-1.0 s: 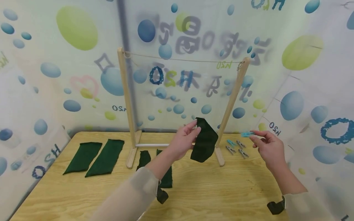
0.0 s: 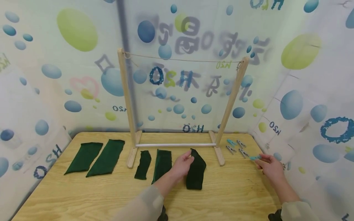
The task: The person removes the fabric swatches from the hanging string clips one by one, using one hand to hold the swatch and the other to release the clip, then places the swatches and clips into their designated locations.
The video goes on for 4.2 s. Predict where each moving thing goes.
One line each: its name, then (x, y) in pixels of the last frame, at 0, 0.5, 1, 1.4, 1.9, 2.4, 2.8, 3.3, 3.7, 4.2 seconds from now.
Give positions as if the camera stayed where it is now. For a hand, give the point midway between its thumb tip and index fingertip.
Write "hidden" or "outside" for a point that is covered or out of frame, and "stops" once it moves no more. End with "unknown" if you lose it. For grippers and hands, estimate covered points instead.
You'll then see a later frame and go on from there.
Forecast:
left hand: (190, 154) (186, 148) (182, 147) (190, 177) (190, 181) (190, 176) (191, 181) (193, 183) (195, 178) (193, 176)

